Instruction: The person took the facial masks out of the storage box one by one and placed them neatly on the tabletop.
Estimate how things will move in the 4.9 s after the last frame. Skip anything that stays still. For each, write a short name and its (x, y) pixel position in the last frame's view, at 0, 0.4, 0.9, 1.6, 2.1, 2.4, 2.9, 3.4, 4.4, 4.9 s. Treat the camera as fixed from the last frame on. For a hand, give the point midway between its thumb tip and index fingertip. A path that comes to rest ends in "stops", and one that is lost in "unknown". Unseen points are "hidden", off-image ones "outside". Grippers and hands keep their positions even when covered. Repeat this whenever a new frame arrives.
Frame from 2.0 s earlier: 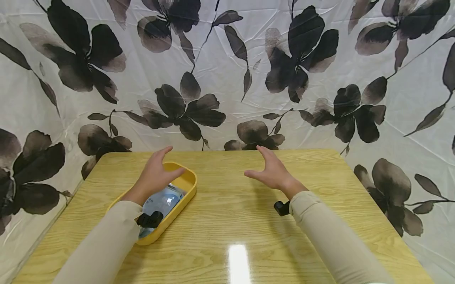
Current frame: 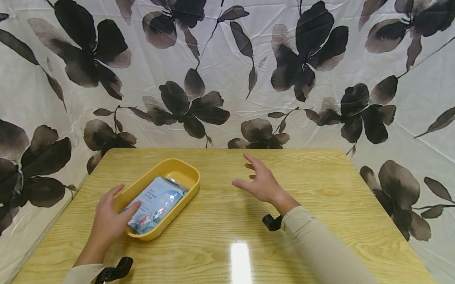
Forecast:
yellow plastic storage box: (156, 200) (156, 200) (156, 199) (160, 202) (165, 206) (168, 207) (167, 207) (168, 207) (170, 206) (172, 206)
blue floral facial mask packet: (156, 205) (156, 205) (156, 205) (155, 208) (162, 212) stops
left hand: (127, 191) (122, 198) (124, 203) (129, 209) (136, 212) stops
right hand: (232, 167) (228, 169) (222, 171) (205, 178) (187, 184) (179, 187) (174, 191) (173, 195) (171, 201) (166, 197)

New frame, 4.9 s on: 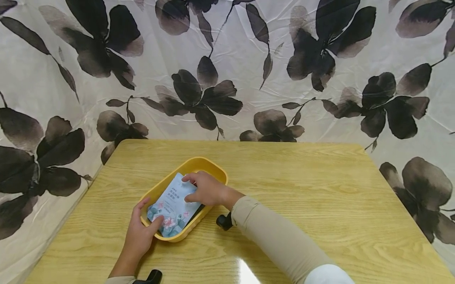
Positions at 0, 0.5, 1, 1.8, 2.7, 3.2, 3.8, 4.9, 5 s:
blue floral facial mask packet: (176, 205) (175, 206) (176, 203) (207, 178) (252, 165) (259, 164) (254, 163) (250, 159) (249, 160)
right hand: (178, 190) (172, 204) (179, 196) (210, 175) (253, 164) (258, 163) (254, 163) (250, 159) (249, 160)

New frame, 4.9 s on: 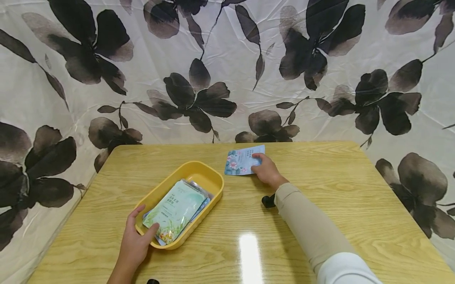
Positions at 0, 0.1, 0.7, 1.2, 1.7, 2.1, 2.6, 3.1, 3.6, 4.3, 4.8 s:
right hand: (246, 161) (245, 161) (247, 160) (249, 158) (250, 155) (236, 153) (201, 171) (183, 186) (182, 189) stops

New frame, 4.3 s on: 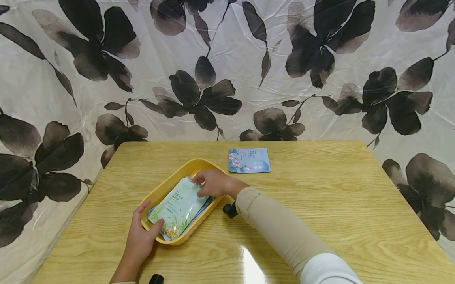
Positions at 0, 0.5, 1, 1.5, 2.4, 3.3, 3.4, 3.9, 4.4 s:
green facial mask packet: (180, 207) (180, 208) (179, 207) (178, 208) (177, 208) (182, 199) (184, 196) (197, 189) (229, 182)
right hand: (189, 188) (188, 188) (187, 192) (183, 190) (171, 203) (182, 192) (185, 190) (198, 184) (229, 177)

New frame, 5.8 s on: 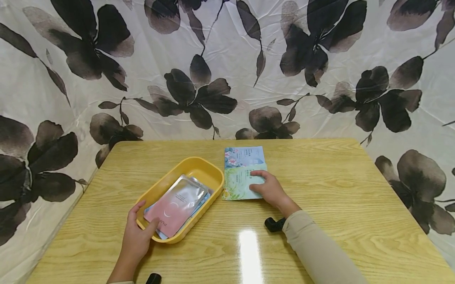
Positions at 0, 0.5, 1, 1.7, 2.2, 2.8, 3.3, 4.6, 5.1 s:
right hand: (243, 178) (245, 177) (252, 175) (257, 173) (240, 164) (185, 175) (183, 185) (177, 184) (173, 185)

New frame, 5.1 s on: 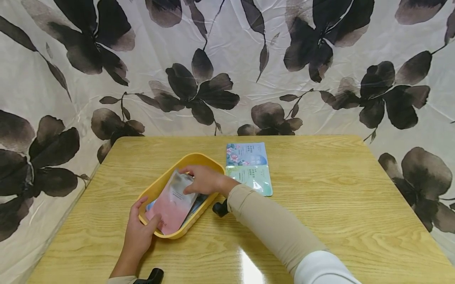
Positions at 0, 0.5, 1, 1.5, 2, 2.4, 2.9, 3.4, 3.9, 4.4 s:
pink and silver facial mask packet: (174, 201) (171, 201) (172, 200) (176, 191) (196, 179) (213, 175) (241, 178) (259, 179) (254, 198) (251, 206)
right hand: (175, 181) (168, 188) (172, 190) (180, 181) (203, 171) (221, 170) (247, 176) (263, 182) (258, 200) (254, 206)

